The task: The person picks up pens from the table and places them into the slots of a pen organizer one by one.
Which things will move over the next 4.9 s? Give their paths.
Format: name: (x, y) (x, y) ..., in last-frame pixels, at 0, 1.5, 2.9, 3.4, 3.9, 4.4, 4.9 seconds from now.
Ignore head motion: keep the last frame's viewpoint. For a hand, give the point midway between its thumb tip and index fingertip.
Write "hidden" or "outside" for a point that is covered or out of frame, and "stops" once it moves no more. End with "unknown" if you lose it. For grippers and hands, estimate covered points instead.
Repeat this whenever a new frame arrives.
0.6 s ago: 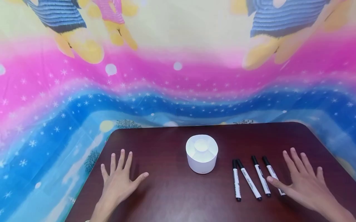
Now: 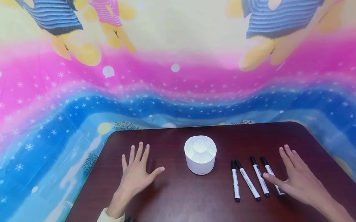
white marker with black cap: (273, 176) (273, 176) (274, 176) (268, 162) (254, 149) (239, 138) (228, 134)
left hand: (157, 156) (181, 151) (193, 152) stops
right hand: (276, 161) (280, 166) (274, 172) (270, 158) (256, 146) (242, 136) (229, 133)

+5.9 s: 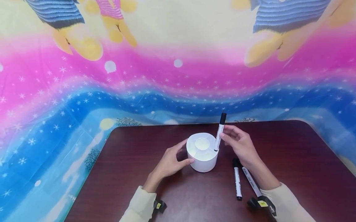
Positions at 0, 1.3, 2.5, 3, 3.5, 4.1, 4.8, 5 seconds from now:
white marker with black cap: (220, 132) (208, 133) stops
right hand: (222, 131) (228, 140) (243, 145) (259, 150) (268, 156) (270, 160) (269, 167) (265, 169)

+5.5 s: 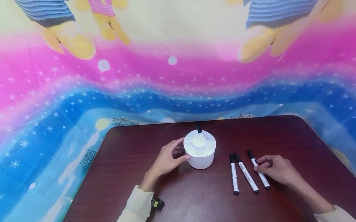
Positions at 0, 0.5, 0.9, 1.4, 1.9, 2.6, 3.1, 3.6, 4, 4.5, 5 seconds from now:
white marker with black cap: (259, 170) (260, 165) (257, 162) (251, 157) (244, 151) (241, 146) (232, 137) (223, 133) (219, 129) (214, 129) (214, 131)
right hand: (258, 166) (260, 161) (258, 158) (251, 153) (245, 148) (241, 142) (234, 135) (226, 130) (221, 128) (218, 128) (217, 129)

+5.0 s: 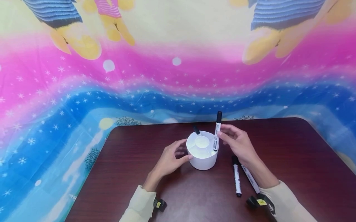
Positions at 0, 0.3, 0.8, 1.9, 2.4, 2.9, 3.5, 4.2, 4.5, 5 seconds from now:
white marker with black cap: (217, 131) (219, 134) (219, 139) (193, 131) stops
right hand: (220, 130) (221, 133) (222, 139) (230, 142) (236, 143) (246, 146) (256, 152) (258, 162) (257, 164) (252, 167)

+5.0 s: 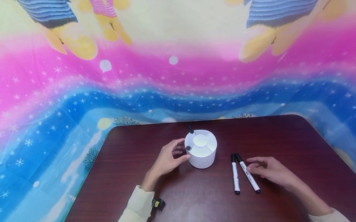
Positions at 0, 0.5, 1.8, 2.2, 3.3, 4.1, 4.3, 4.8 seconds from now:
white marker with black cap: (248, 173) (249, 173) (238, 148) (233, 142) (218, 128) (215, 129) (215, 130) (214, 134)
right hand: (250, 165) (246, 169) (238, 144) (234, 138) (223, 125) (221, 127) (221, 128) (221, 132)

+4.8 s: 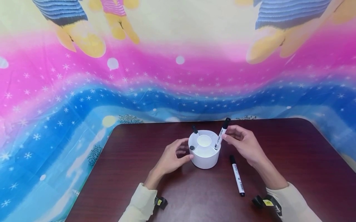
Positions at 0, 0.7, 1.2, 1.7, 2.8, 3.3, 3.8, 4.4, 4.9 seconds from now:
right hand: (225, 133) (232, 135) (238, 136) (241, 138) (244, 144) (242, 151) (245, 159) (243, 168) (238, 172)

